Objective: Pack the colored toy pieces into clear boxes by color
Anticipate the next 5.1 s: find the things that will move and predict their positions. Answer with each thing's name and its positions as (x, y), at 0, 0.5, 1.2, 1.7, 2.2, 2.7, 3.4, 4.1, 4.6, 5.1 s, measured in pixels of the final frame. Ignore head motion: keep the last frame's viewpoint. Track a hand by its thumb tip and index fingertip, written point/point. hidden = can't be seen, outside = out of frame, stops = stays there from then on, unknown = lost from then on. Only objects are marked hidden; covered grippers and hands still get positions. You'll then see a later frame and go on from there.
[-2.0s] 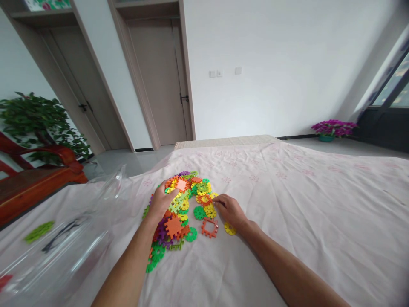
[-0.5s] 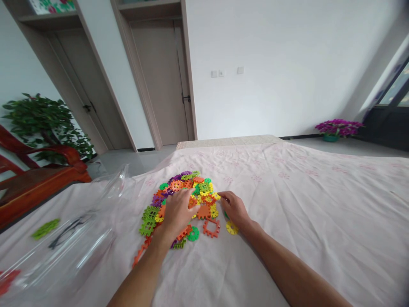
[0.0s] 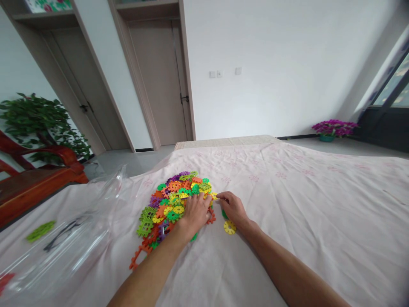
pile of colorful toy pieces: (173, 207) (179, 213) (178, 212) (184, 211) (186, 212) (189, 216) (195, 214) (198, 215) (204, 211) (208, 213)
left hand: (207, 211)/(210, 201) (175, 196)/(182, 191) (176, 238)/(172, 204) (188, 215)/(184, 194) (183, 194)/(178, 188) (203, 198)/(206, 192) (202, 191)/(196, 184) (160, 254)/(155, 233) (212, 216)/(199, 196) (197, 178)/(195, 173)
right hand: (223, 200)/(216, 198) (223, 201)/(216, 198) (222, 202)/(215, 199) (222, 201)/(216, 199) (223, 201)/(215, 200) (226, 200)/(217, 198) (225, 200)/(218, 198) (228, 202)/(219, 199) (230, 196)/(224, 190) (233, 191)/(228, 187)

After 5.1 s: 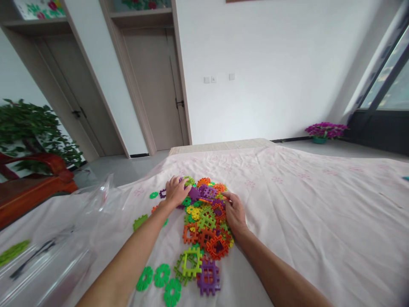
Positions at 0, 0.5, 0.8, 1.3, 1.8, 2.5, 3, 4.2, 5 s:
pile of colorful toy pieces: (201, 223) (202, 224) (200, 227) (199, 226) (201, 227) (200, 226) (201, 227) (200, 227) (196, 216)
left hand: (189, 185)/(188, 180) (193, 197)/(193, 190) (176, 203)/(179, 201) (182, 201)/(182, 196) (190, 201)/(187, 189) (189, 193)/(191, 188) (186, 206)/(194, 180) (189, 211)/(184, 191) (198, 239)/(185, 203)
right hand: (227, 200)/(222, 194) (228, 201)/(221, 195) (228, 202)/(222, 196) (227, 202)/(220, 195) (227, 203)/(220, 195) (227, 204)/(220, 195) (227, 200)/(222, 194) (204, 186)/(201, 178) (207, 221)/(202, 199)

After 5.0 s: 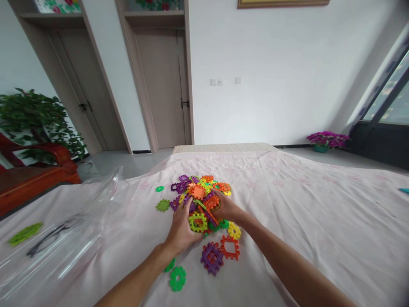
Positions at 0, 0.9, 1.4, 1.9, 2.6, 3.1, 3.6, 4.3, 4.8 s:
pile of colorful toy pieces: (201, 211) (201, 214) (203, 212) (200, 207) (200, 213) (196, 202) (197, 203) (193, 211) (199, 204)
left hand: (202, 232)/(191, 198) (198, 222)/(188, 194) (211, 209)/(198, 187) (194, 182)/(187, 171) (204, 271)/(201, 221) (209, 226)/(212, 204) (190, 202)/(187, 181) (189, 265)/(181, 226) (209, 212)/(209, 197)
right hand: (212, 215)/(208, 195) (210, 186)/(213, 185) (204, 187)/(201, 195) (202, 163)/(198, 172) (225, 212)/(222, 198) (213, 206)/(208, 200) (210, 170)/(206, 171) (215, 250)/(211, 214) (220, 197)/(215, 196)

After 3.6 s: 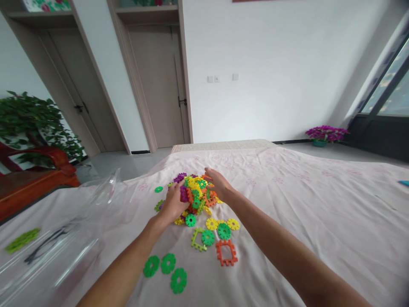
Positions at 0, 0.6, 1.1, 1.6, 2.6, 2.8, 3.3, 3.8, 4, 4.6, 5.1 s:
pile of colorful toy pieces: (196, 203) (192, 211) (198, 205) (197, 206) (207, 213) (206, 216) (202, 222) (203, 223) (205, 223) (206, 224) (201, 227)
left hand: (189, 202)/(186, 181) (189, 267)/(180, 227) (208, 212)/(208, 198) (179, 180)/(180, 178) unknown
right hand: (208, 170)/(204, 170) (215, 250)/(210, 214) (219, 196)/(214, 196) (226, 193)/(227, 186) (229, 189)/(224, 186) (232, 188)/(227, 184) (232, 188)/(226, 187) (223, 197)/(215, 191) (226, 182)/(220, 180) (223, 179)/(215, 182) (219, 199)/(215, 194)

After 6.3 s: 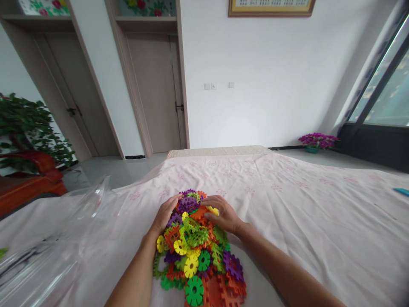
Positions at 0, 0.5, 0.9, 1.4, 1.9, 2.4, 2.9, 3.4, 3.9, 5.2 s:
orange square toy piece: (203, 195) (212, 195) (229, 194) (228, 195) (236, 193) (239, 193) (239, 193) (239, 193) hidden hidden
orange square toy piece: hidden hidden hidden hidden hidden hidden (207, 205) (238, 191) stops
right hand: (205, 216)/(201, 206) (220, 194)/(215, 195) (237, 195)/(232, 191) (228, 198)/(226, 194) (233, 195)/(231, 190) (210, 219)/(205, 211) (215, 202)/(212, 203) (245, 189)/(244, 187) (241, 195)/(239, 190) (211, 209)/(206, 208)

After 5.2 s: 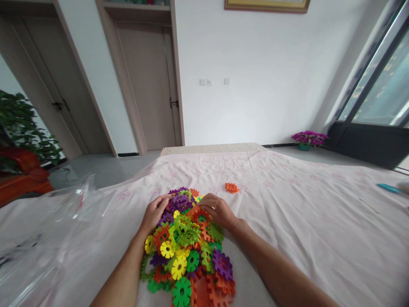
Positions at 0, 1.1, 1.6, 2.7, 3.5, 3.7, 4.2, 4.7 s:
orange square toy piece: (196, 208) (232, 186) (232, 186) hidden hidden hidden hidden hidden
orange square toy piece: hidden (201, 216) (202, 214) (232, 186) (232, 186) hidden hidden hidden
orange square toy piece: hidden hidden hidden (196, 216) (200, 210) (212, 190) (232, 184) (232, 185)
right hand: (201, 208)/(196, 206) (219, 197)/(216, 197) (207, 214)/(205, 210) (237, 191)/(234, 187) (202, 207)/(203, 205) (216, 191)/(217, 191) (237, 191)/(235, 188) (217, 200)/(216, 200)

